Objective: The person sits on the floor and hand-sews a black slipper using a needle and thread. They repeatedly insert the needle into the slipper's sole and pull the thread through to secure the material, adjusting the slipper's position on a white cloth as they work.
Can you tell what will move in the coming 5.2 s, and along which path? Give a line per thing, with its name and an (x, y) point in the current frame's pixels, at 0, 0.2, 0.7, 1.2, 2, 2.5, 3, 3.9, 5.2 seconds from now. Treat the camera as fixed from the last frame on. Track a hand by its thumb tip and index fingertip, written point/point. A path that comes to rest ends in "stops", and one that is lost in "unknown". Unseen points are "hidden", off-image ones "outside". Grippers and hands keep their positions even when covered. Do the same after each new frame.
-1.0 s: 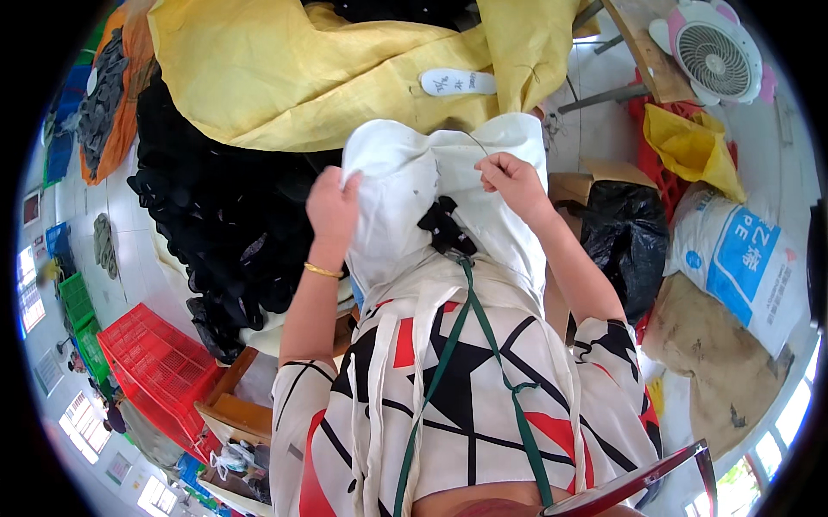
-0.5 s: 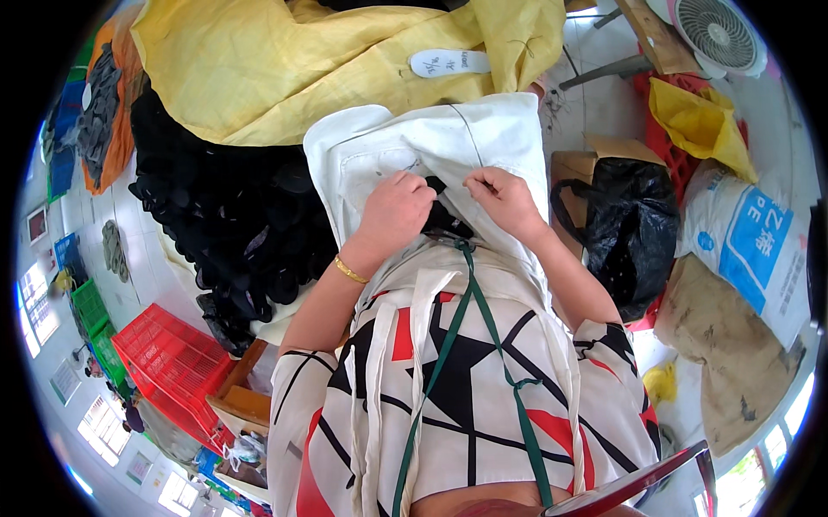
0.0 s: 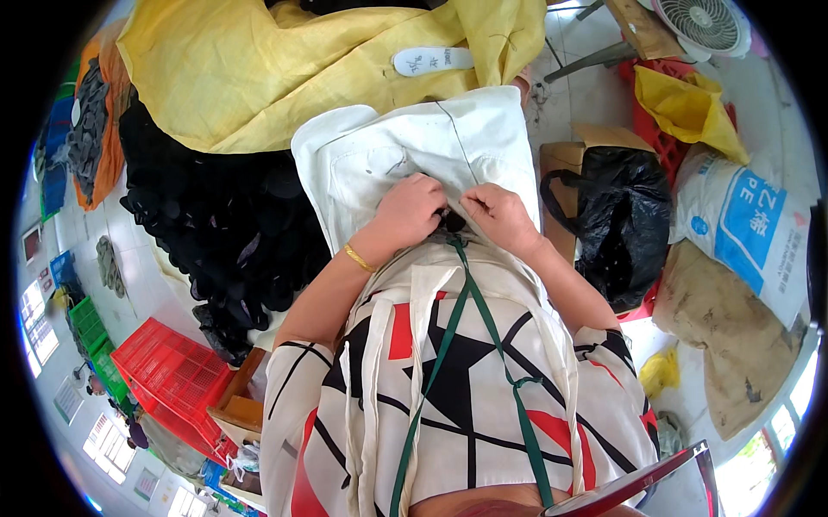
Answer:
small black fabric piece: (448, 216) (441, 192) (405, 195) (410, 204) (386, 163) (406, 185) (395, 189) (415, 206) (421, 241)
needle with black thread: (468, 195) (465, 181) (432, 175) (429, 184) (416, 172) (418, 166) (414, 180) (432, 183) (420, 229)
left hand: (435, 214)/(439, 205) (427, 201)/(430, 191) (397, 199)/(403, 190) (417, 211)/(416, 205) (390, 173)/(399, 167) (407, 198)/(411, 196) (400, 191)/(398, 166) (408, 214)/(413, 208) (406, 244)/(402, 227)
right hand: (466, 205)/(468, 195) (457, 197)/(458, 178) (426, 191)/(424, 197) (420, 191)/(426, 196) (415, 177)/(412, 180) (414, 168)/(412, 173) (417, 187)/(421, 182) (423, 191)/(423, 207) (438, 228)/(431, 226)

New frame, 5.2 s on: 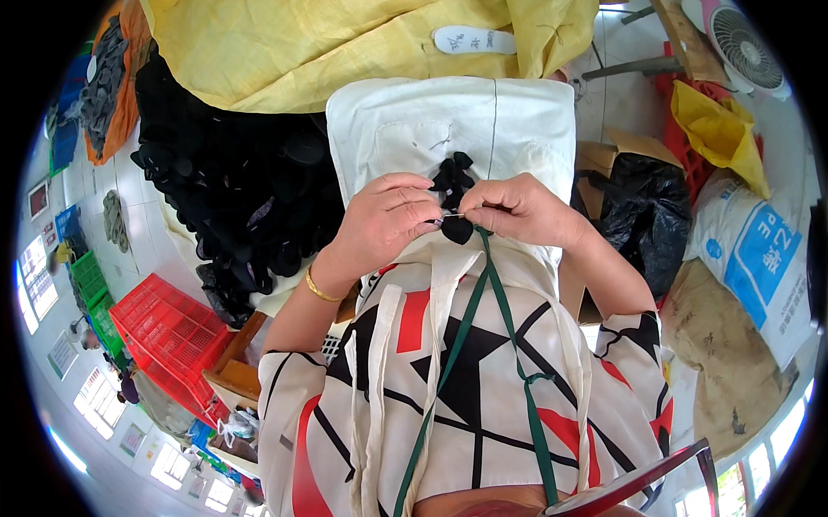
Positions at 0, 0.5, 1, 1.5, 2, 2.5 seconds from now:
small black fabric piece: (453, 226) (452, 230) (456, 238) (444, 230) (429, 217) (428, 209)
needle with black thread: (454, 215) (450, 219) (448, 230) (447, 222) (440, 215) (654, 120)
left hand: (438, 228)/(437, 211) (437, 230)/(437, 214) (441, 241)/(444, 227) (444, 240)/(442, 225) (441, 222)/(438, 208) (426, 214)/(425, 206)
right hand: (473, 215)/(465, 213) (474, 223)/(460, 219) (462, 230)/(455, 231) (451, 224)/(444, 208) (438, 228)/(441, 217) (674, 112)/(670, 120)

